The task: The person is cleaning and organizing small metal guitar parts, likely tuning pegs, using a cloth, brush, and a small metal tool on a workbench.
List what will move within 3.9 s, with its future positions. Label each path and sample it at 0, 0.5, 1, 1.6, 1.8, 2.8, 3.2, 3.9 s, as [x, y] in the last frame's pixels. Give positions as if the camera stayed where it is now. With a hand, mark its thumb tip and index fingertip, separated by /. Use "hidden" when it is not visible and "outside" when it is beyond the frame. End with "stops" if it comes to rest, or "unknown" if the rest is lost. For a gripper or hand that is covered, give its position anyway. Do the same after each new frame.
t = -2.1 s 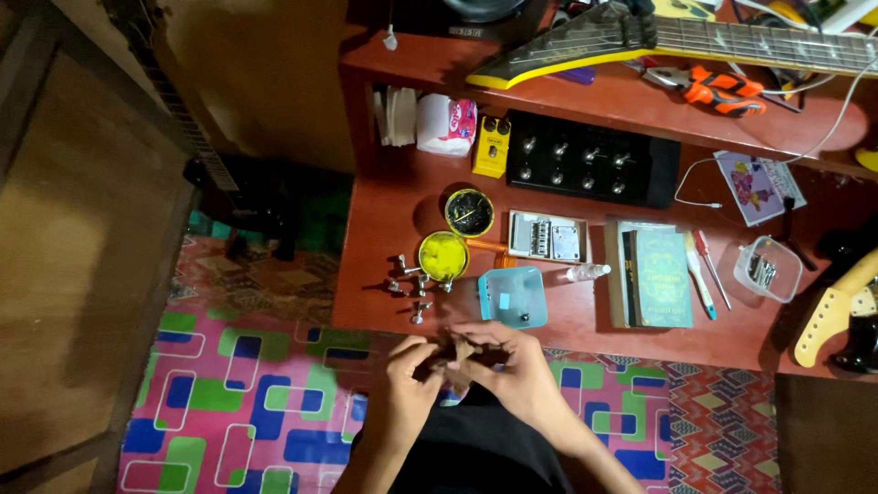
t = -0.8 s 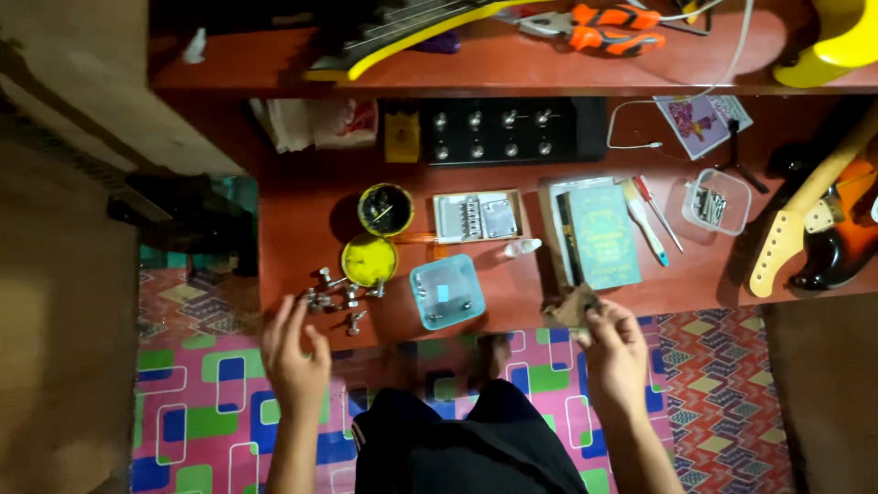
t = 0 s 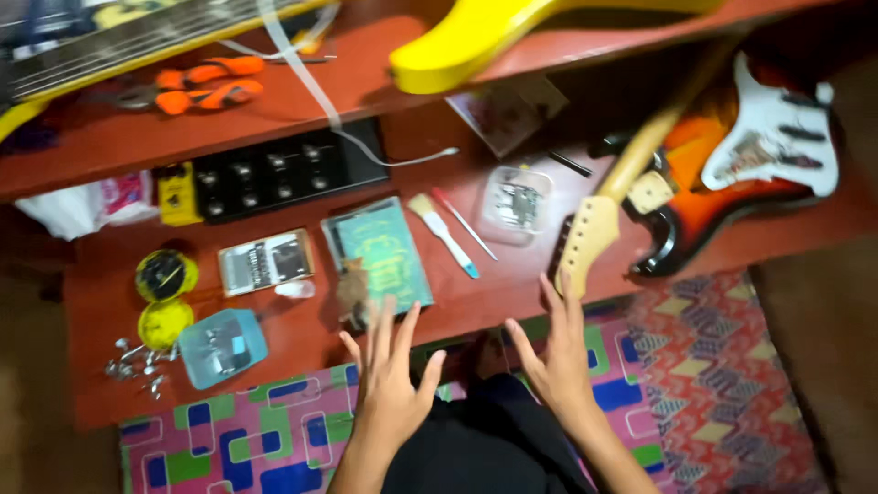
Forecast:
detached wooden guitar neck: [642, 148] [642, 148] [627, 160] [631, 174] [632, 174] [641, 192] [632, 187] [588, 202]
left hand: [439, 354]/[418, 305] [540, 311]/[528, 265] [577, 273]/[550, 240] [578, 306]/[554, 276] [584, 305]/[559, 275] [571, 342]/[574, 316] [539, 315]/[540, 329] [492, 286]/[475, 318]
right hand: [511, 324]/[542, 275] [549, 331]/[562, 290] [629, 295]/[636, 270] [646, 205]/[613, 175] [639, 199]/[615, 179] [624, 236]/[606, 217] [613, 237]/[587, 210] [584, 237]/[566, 212]

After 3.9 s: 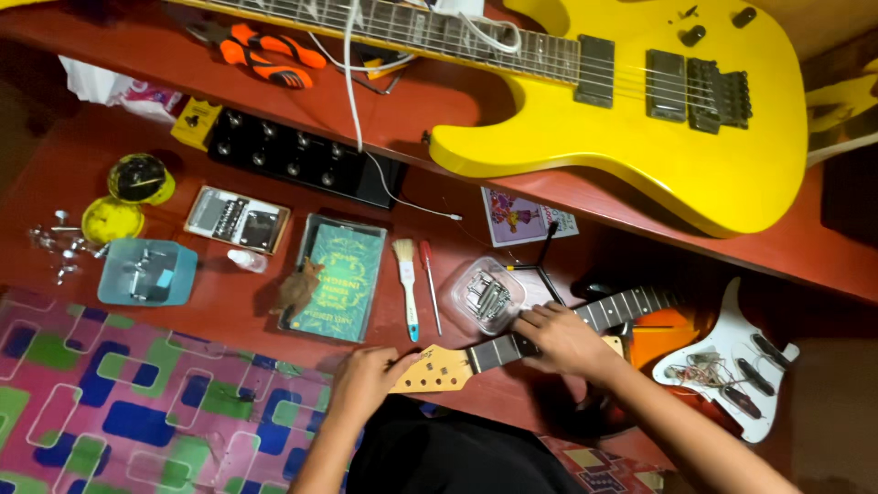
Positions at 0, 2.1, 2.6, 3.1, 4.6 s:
detached wooden guitar neck: [542, 333] [540, 330] [564, 326] stops
white-handled paintbrush: [407, 287] [407, 287] [407, 287] [407, 287] [403, 262]
right hand: [524, 361]/[520, 330] [397, 381]/[409, 370] [407, 323]/[412, 299] [417, 354]/[432, 302] [439, 320]/[445, 322]

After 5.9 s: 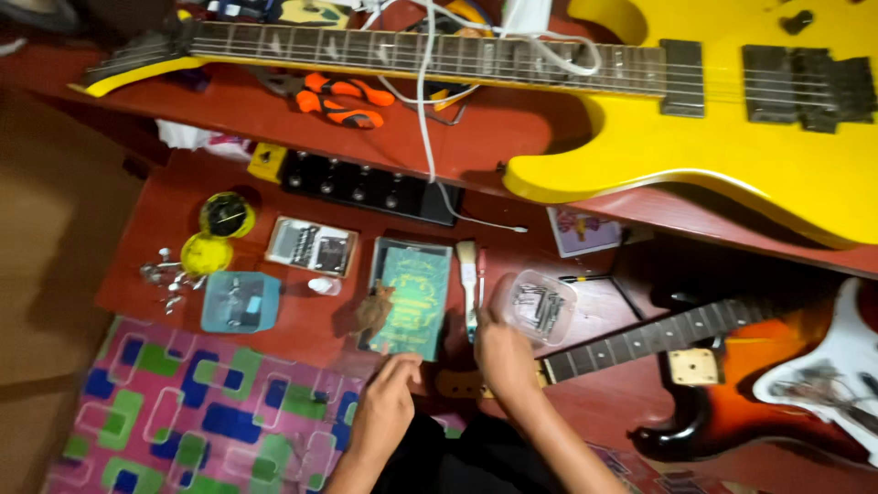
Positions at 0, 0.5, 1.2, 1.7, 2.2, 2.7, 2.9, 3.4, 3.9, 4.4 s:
brown cleaning cloth: [372, 312] [372, 312] [372, 312] [372, 312] [361, 314] [426, 300] [415, 309] [416, 306] [419, 308] [419, 299]
red-handled screwdriver: [481, 279] [475, 271] [353, 384] [346, 344] [361, 315] [328, 329] [324, 324] [339, 319] [344, 319] [342, 308]
left hand: [402, 379]/[418, 379] [353, 351]/[360, 334] [363, 380]/[391, 342] [342, 370]/[344, 346] [357, 340]/[355, 336] [330, 343]/[331, 357] [328, 343]/[333, 354] [339, 343]/[344, 352] [344, 341]/[348, 353] [347, 336]/[356, 341]
right hand: [488, 332]/[486, 319] [473, 289]/[485, 280] [386, 386]/[392, 370] [406, 346]/[424, 332] [362, 326]/[371, 337] [443, 292]/[443, 313] [412, 307]/[421, 324] [414, 319]/[431, 309] [410, 310]/[438, 323] [429, 304]/[436, 293]

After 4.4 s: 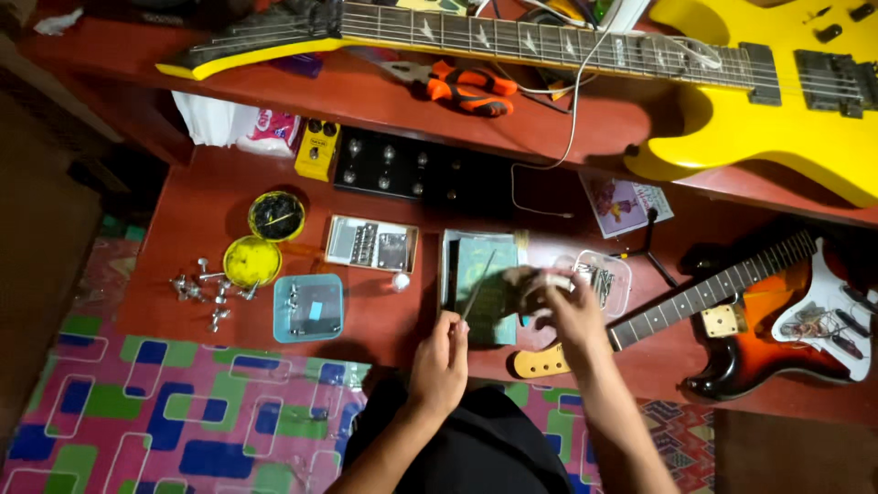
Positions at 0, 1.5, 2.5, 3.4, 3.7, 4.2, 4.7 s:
brown cleaning cloth: [525, 285] [536, 267] [543, 296] [504, 321] [551, 325] [536, 334] [557, 307]
red-handled screwdriver: [472, 298] [513, 334] [516, 338] [472, 297] [473, 311] [521, 339] [576, 330]
left hand: [462, 329]/[464, 334] [485, 360]/[490, 354] [506, 358]/[508, 360] [486, 323]/[488, 318] [488, 316]/[479, 311] [545, 332]/[541, 335] [506, 349]/[503, 312]
right hand: [539, 289]/[542, 277] [562, 272]/[577, 260] [552, 295]/[582, 261] [520, 337]/[539, 294] [582, 339]/[582, 296] [554, 323]/[566, 280] [592, 313]/[607, 284]

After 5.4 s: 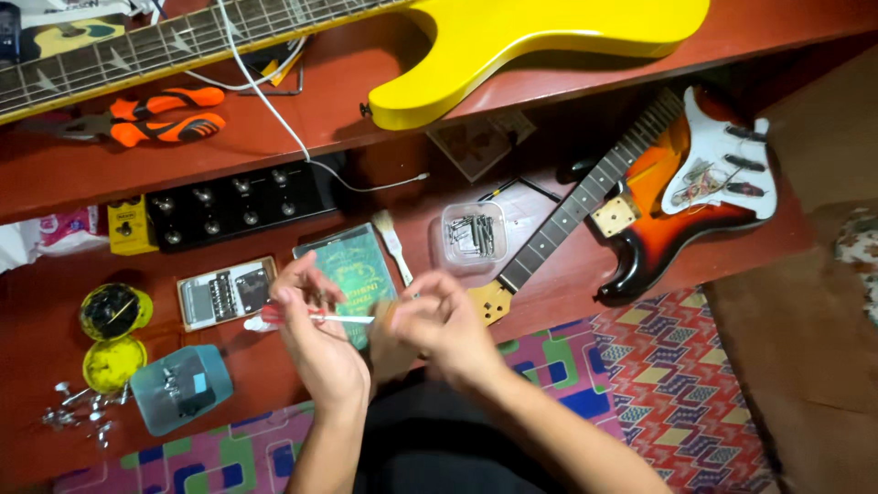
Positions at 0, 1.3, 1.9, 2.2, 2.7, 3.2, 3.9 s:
brown cleaning cloth: [391, 340] [404, 328] [346, 338] [324, 380] [352, 373] [356, 348] [417, 334]
red-handled screwdriver: [318, 317] [370, 317] [369, 314] [312, 348] [297, 353] [285, 344] [336, 306]
left hand: [290, 292]/[316, 266] [320, 381]/[337, 374] [294, 409]/[297, 382] [235, 405]/[218, 350] [140, 395]/[164, 390] [224, 376]/[243, 366] [292, 328]/[315, 329]
right hand: [394, 329]/[408, 299] [383, 312]/[384, 267] [322, 364]/[348, 324] [268, 407]/[297, 360] [315, 383]/[323, 344] [328, 341]/[323, 321] [392, 344]/[391, 329]

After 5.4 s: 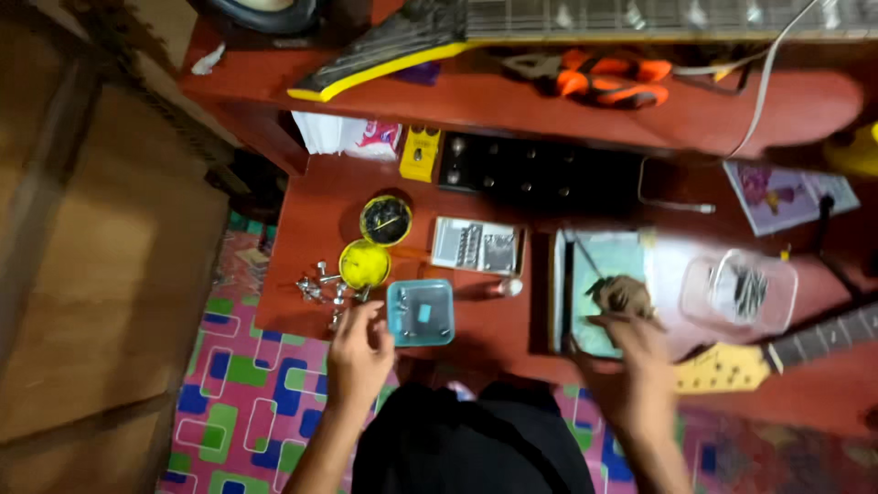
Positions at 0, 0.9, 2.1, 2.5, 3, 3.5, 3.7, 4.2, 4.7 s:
white-handled paintbrush: [652, 272] [652, 272] [652, 272] [652, 272] [649, 287] [637, 341] [660, 361] [663, 379] [623, 359]
small metal tuner bushing: hidden hidden [521, 350] [504, 346] [537, 329] [572, 323] [591, 329] [596, 341] [557, 339]
left hand: [380, 324]/[382, 305] [388, 340]/[386, 317] [505, 351]/[511, 344] [494, 344]/[505, 339] [525, 328]/[531, 325] [563, 324]/[566, 317] [587, 335]/[596, 327] [601, 342]/[606, 338] [554, 349]/[561, 335]
right hand: [566, 341]/[584, 322] [403, 308]/[403, 309] [536, 366]/[526, 352] [630, 303]/[628, 295] [658, 312]/[658, 300] [676, 397]/[663, 357] [703, 413]/[690, 374] [720, 414]/[697, 385] [674, 400]/[645, 365]

